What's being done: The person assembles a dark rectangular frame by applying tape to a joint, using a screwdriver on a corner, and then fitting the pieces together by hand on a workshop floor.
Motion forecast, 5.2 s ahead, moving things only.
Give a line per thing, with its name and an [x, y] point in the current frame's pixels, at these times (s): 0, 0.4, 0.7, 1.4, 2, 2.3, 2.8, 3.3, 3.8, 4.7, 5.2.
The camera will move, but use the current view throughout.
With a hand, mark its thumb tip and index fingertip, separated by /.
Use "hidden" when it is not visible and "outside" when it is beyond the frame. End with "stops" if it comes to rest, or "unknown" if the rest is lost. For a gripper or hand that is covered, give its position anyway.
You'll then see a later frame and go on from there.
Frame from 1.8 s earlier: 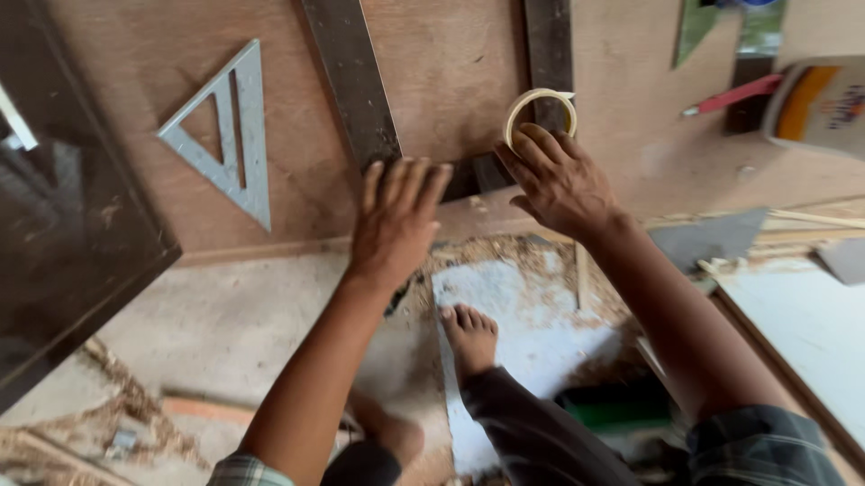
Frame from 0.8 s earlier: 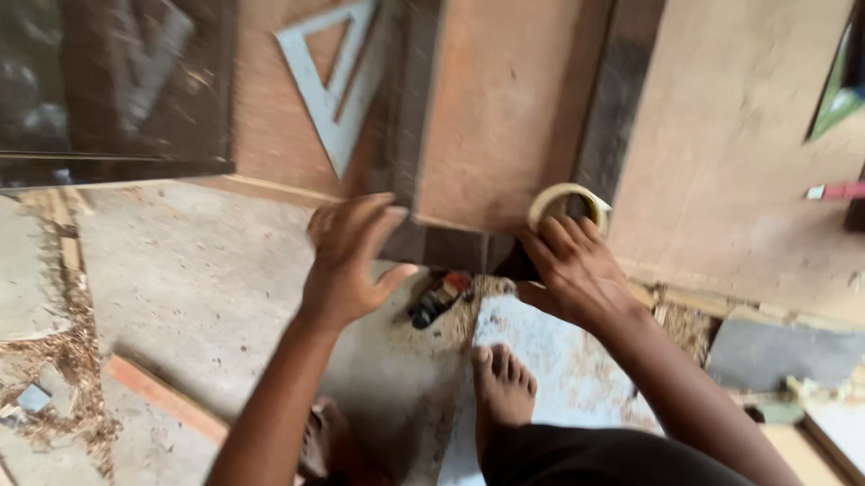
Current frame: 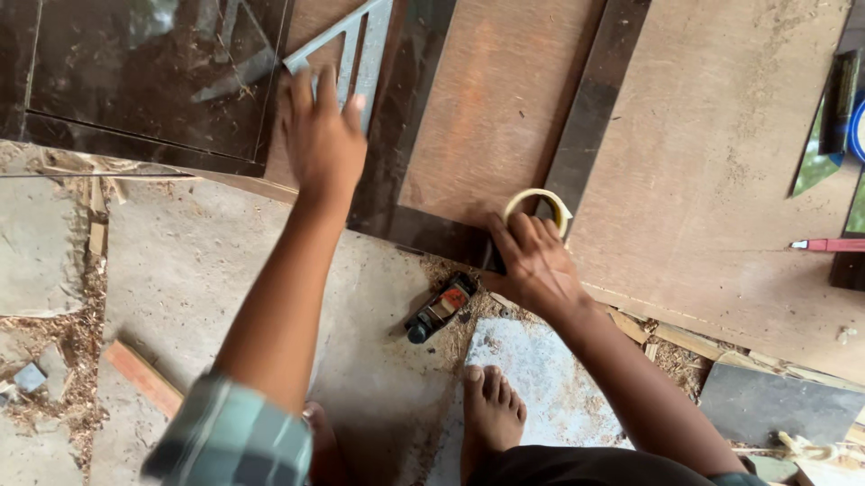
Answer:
roll of masking tape: [537, 216] [608, 185] [644, 197] [614, 248] [527, 310] [518, 310] [507, 293] [575, 218] [573, 221] [622, 188] [661, 183]
dark rectangular wooden frame: [493, 115] [474, 120] stops
metal triangular speed square: [349, 57] [335, 81] [335, 81] [335, 81] [335, 81] [335, 81] [335, 81] [335, 81] [335, 81] [338, 53] [353, 38]
small black and red hand plane: [441, 308] [441, 308] [441, 308] [509, 350] [551, 354] stops
left hand: [358, 99]/[326, 67] [439, 270]/[390, 216] [557, 370]/[555, 359] [563, 368]/[573, 356] [466, 262]/[498, 245] [492, 288]/[499, 279] [457, 254]/[461, 254] [333, 224]/[319, 218] [343, 217]/[325, 212] [324, 118]/[311, 76] [389, 100]/[342, 40]
right hand: [481, 277]/[492, 210] [539, 217]/[561, 177] [582, 230]/[595, 198] [593, 270]/[585, 250] [540, 340]/[531, 347] [534, 344]/[525, 345] [522, 329]/[518, 324] [563, 246]/[569, 242] [552, 253]/[559, 249] [573, 229]/[579, 209] [532, 252]/[521, 207]

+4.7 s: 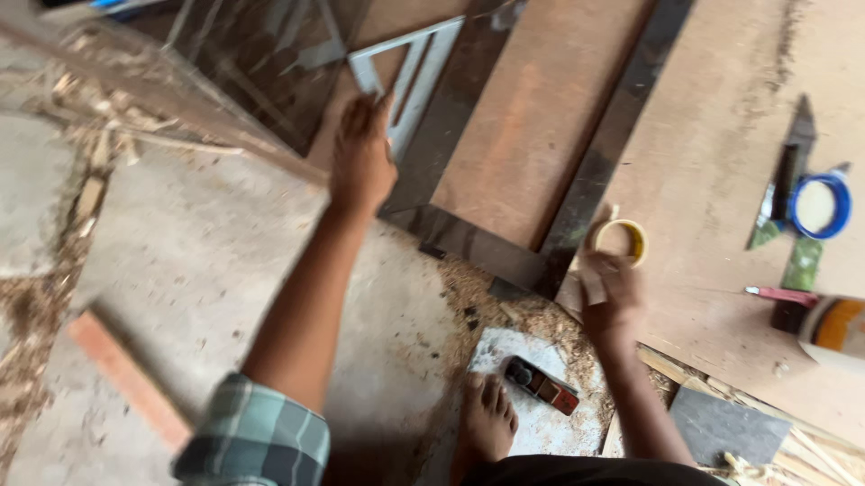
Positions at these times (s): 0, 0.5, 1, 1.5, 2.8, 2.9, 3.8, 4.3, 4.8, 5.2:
roll of masking tape: [619, 243] [652, 244] [652, 244] [652, 244] [652, 244] [652, 244] [652, 244] [652, 244] [678, 244] [654, 265]
metal triangular speed square: [403, 78] [417, 70] [409, 100] [387, 196] [425, 212] [431, 203] [427, 193] [787, 286] [733, 280] [733, 280]
left hand: [380, 130]/[382, 92] [441, 129]/[413, 69] [392, 171]/[401, 155] [393, 244]/[393, 230] [448, 235]/[452, 235] [448, 235]/[455, 235] [447, 234]/[446, 234] [439, 231]/[437, 232] [411, 198]/[423, 219] [550, 242]/[547, 228]
right hand: [577, 271]/[585, 254] [537, 287]/[536, 244] [548, 295]/[553, 246] [526, 294]/[519, 259] [457, 205]/[454, 191] [457, 200]/[460, 188] [469, 200]/[466, 180] [768, 297]/[789, 291] [671, 273]/[681, 261] [652, 288]/[653, 284]

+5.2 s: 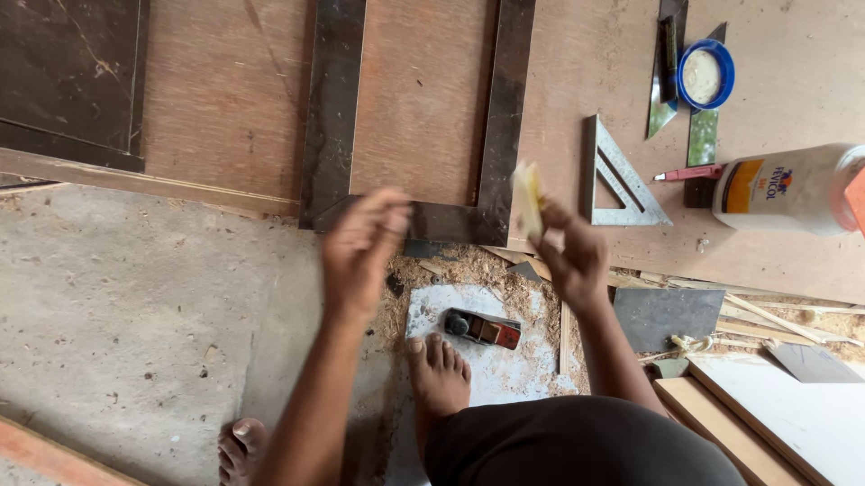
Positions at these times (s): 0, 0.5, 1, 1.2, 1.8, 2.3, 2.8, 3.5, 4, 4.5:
roll of masking tape: [527, 200] [491, 245] [536, 255] [534, 258] [528, 254] [530, 255] [530, 253] [533, 259] [518, 255] [463, 276]
left hand: [396, 215]/[399, 197] [428, 227]/[426, 227] [293, 232]/[289, 229] [298, 227]/[297, 227] [296, 226]/[293, 226] [296, 225]/[295, 228] [293, 229]/[289, 230] [305, 231]/[306, 229] [288, 230]/[298, 237] [214, 244]/[220, 242]
right hand: [534, 224]/[534, 218] [498, 277]/[494, 262] [522, 255]/[522, 248] [519, 254]/[518, 250] [519, 247]/[517, 243] [522, 245]/[518, 242] [520, 245]/[517, 242] [521, 246]/[520, 245] [506, 250]/[500, 249] [452, 279]/[447, 274]

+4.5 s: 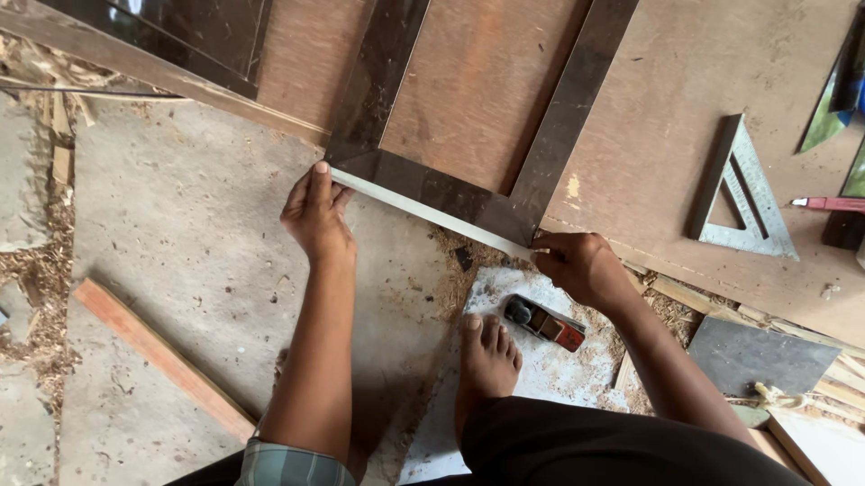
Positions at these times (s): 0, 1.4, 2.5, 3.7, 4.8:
roll of masking tape: [546, 257] [551, 256] [550, 254] [547, 279] [639, 157]
left hand: [320, 168]/[325, 166] [392, 188]/[365, 174] [478, 216]/[456, 201] [533, 242]/[503, 218] [540, 237]/[534, 232]
right hand: [537, 256]/[531, 250] [538, 245]/[535, 245] [541, 246]/[538, 245] [532, 241]/[532, 256] [603, 196]/[606, 178]

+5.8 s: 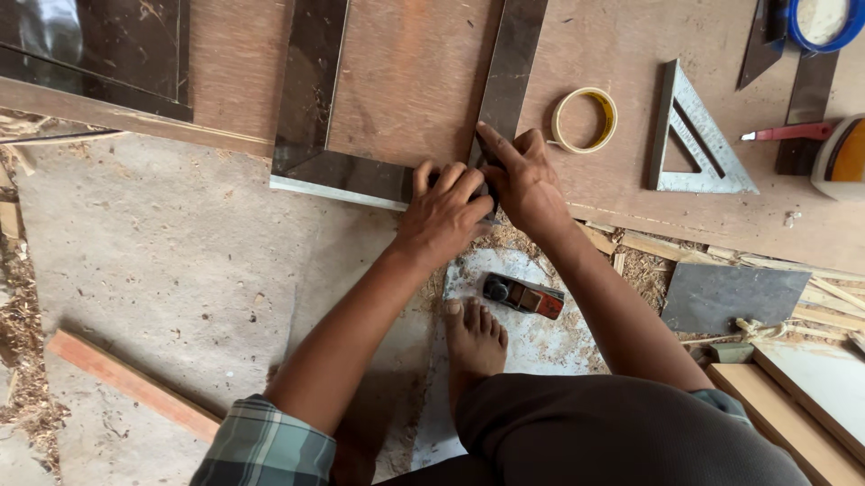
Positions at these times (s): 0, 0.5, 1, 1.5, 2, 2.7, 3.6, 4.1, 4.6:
dark rectangular wooden frame: [408, 94] [408, 94] [408, 94] [408, 94] [408, 94] [408, 94] [408, 94] [408, 94] [403, 67]
left hand: [488, 231]/[485, 209] [391, 212]/[376, 189] [260, 200]/[243, 180] [260, 198]/[224, 188] [293, 201]/[265, 191] [274, 183]/[283, 170] [488, 206]/[493, 202] [497, 202]/[488, 179] [444, 224]/[450, 167]
right hand: [487, 173]/[482, 124] [485, 177]/[477, 135] [481, 183]/[474, 140] [478, 184]/[475, 141] [478, 181]/[472, 140] [480, 181]/[475, 141] [480, 166]/[474, 126] [478, 157]/[475, 116] [483, 233]/[492, 230]

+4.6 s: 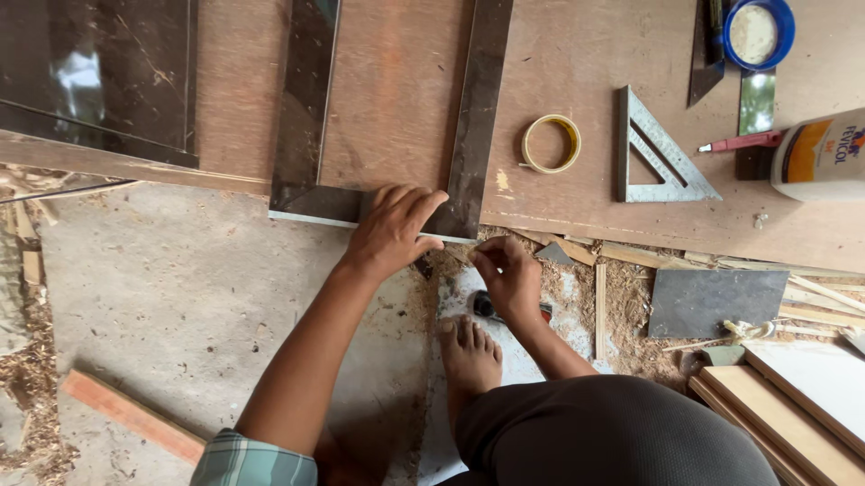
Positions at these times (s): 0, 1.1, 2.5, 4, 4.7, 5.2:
dark rectangular wooden frame: [392, 108] [401, 121] [426, 9] [480, 107] [445, 63] [383, 51]
flat metal file: hidden hidden hidden hidden [790, 211] [421, 179]
left hand: [439, 246]/[440, 193] [339, 242]/[333, 215] [405, 230]/[428, 178] [468, 277]/[487, 229] [313, 186]/[293, 183] [316, 231]/[294, 226]
right hand: [475, 252]/[483, 249] [439, 264]/[436, 221] [529, 176]/[520, 162] outside [701, 288]/[730, 275] [439, 231]/[450, 214]

